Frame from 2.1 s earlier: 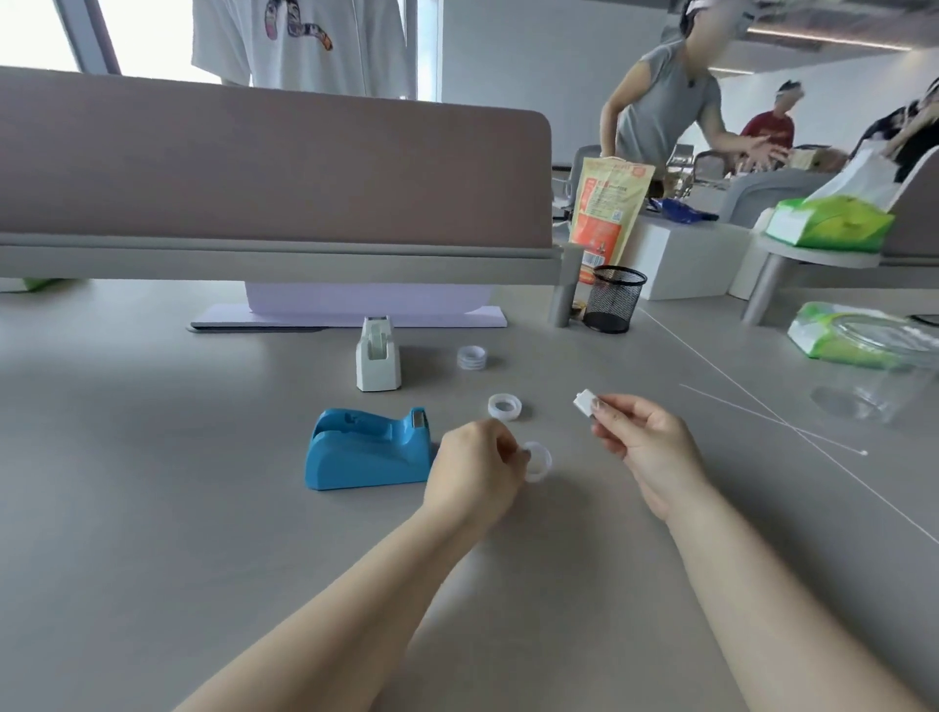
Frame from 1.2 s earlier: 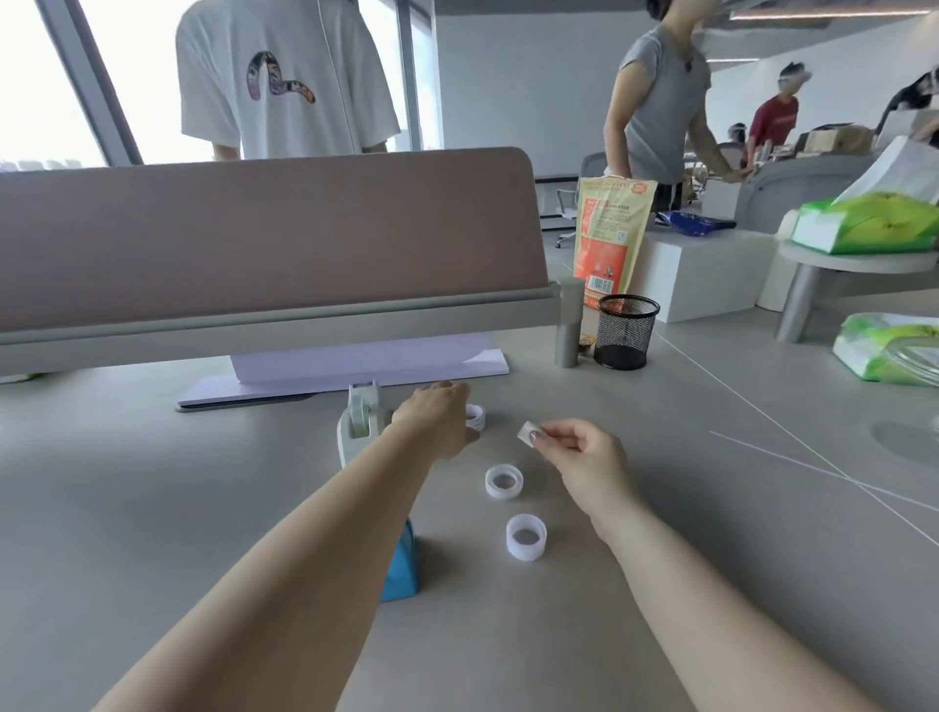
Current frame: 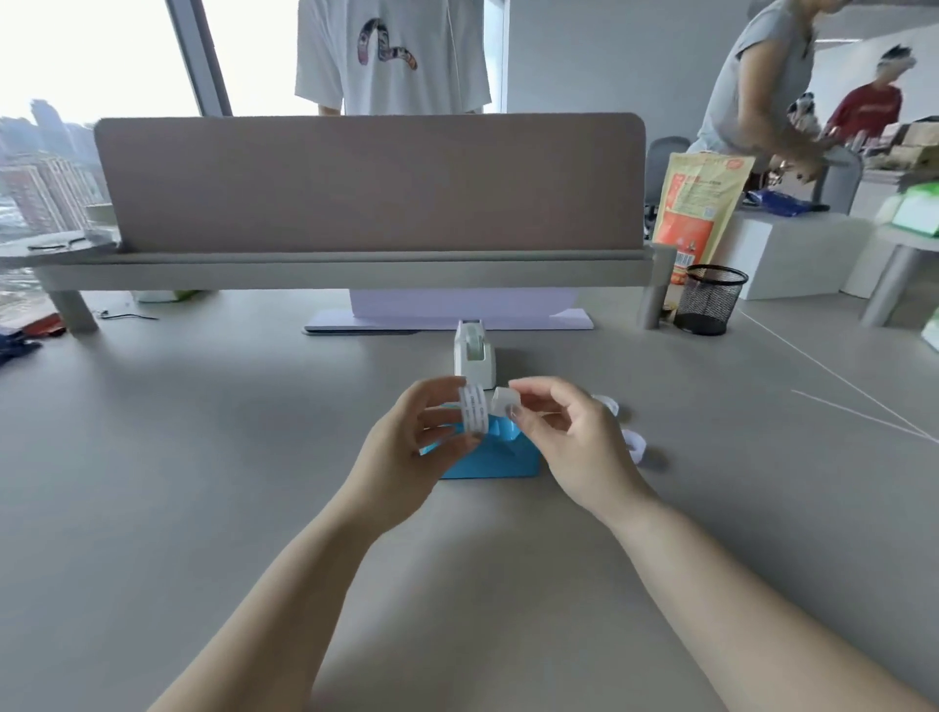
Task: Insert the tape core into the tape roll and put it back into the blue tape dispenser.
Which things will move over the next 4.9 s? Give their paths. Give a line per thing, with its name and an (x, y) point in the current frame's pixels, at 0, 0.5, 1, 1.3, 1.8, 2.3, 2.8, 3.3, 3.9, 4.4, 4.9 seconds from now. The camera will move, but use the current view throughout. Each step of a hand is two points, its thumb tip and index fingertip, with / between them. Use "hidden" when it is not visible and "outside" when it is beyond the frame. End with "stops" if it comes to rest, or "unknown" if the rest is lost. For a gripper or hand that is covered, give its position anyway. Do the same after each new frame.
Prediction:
small white tape core: (503, 401) (498, 407) (495, 408) (485, 406) (470, 416) (476, 418) (465, 414) (487, 407) hidden hidden hidden
left hand: (472, 436)/(469, 387) (479, 434)/(474, 389) (477, 432)/(481, 389) (485, 418)/(504, 400) (470, 414)/(483, 404) (463, 407)/(474, 391) (455, 402)/(486, 394) (499, 451)/(487, 386) (481, 425)/(474, 392) (461, 408)/(464, 393) (450, 415)/(451, 399)
right hand: (511, 407)/(506, 386) (502, 408)/(495, 383) (497, 414)/(491, 394) (485, 420)/(488, 403) (496, 425)/(490, 385) (483, 437)/(482, 387) (495, 415)/(488, 404) (517, 392)/(515, 401) (501, 401)/(493, 397) (492, 393)/(495, 401) (479, 407)/(483, 418)

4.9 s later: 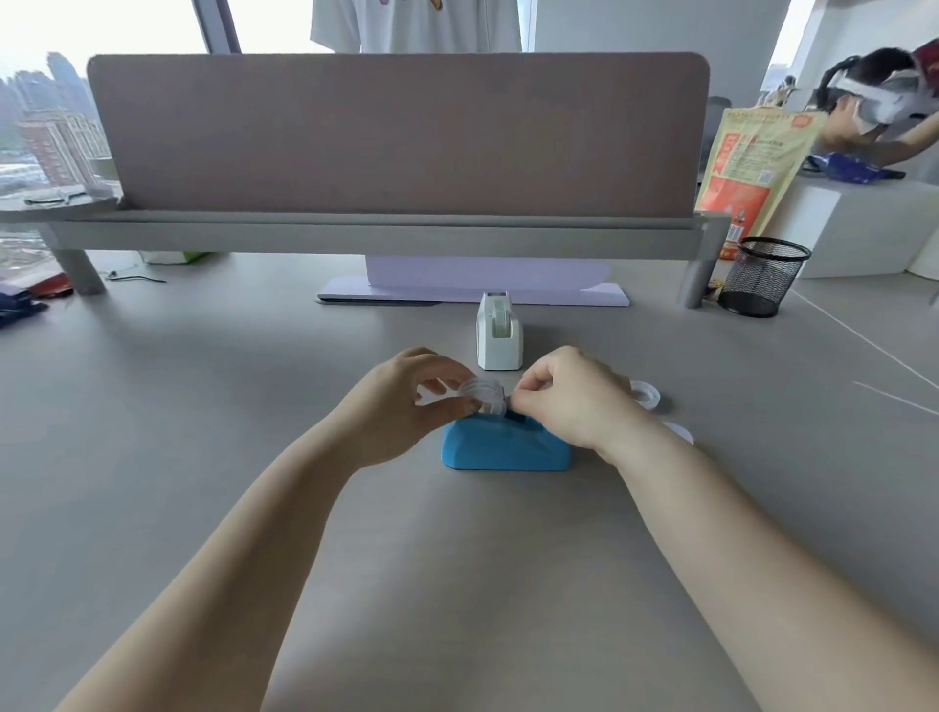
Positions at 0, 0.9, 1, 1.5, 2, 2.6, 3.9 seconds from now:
left hand: (475, 401)/(476, 382) (487, 440)/(490, 389) (486, 439)/(489, 389) (504, 403)/(509, 368) (478, 398)/(487, 390) (499, 419)/(494, 384) (494, 420)/(487, 380)
right hand: (508, 392)/(511, 404) (502, 401)/(505, 396) (503, 401)/(506, 396) (531, 367)/(514, 354) (517, 372)/(525, 390) (512, 378)/(523, 399) (577, 407)/(581, 420)

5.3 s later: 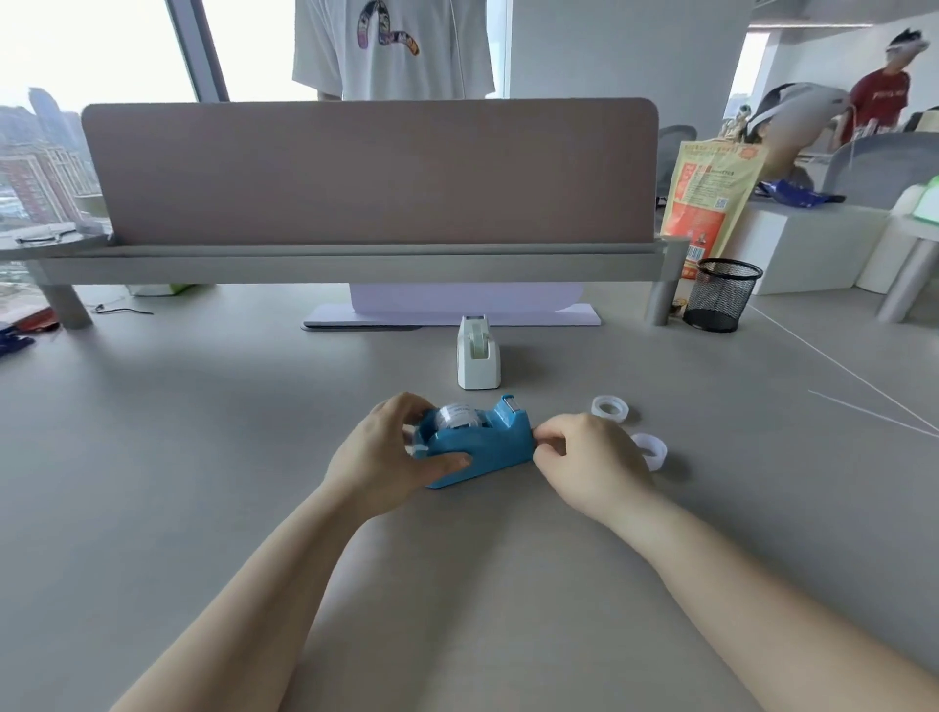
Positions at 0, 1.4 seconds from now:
blue tape dispenser: (475, 443) (434, 353)
clear tape roll with printed lining: (458, 418) (434, 341)
left hand: (467, 458)/(437, 418) (431, 374)/(423, 351)
right hand: (555, 447)/(547, 451) (446, 373)/(508, 340)

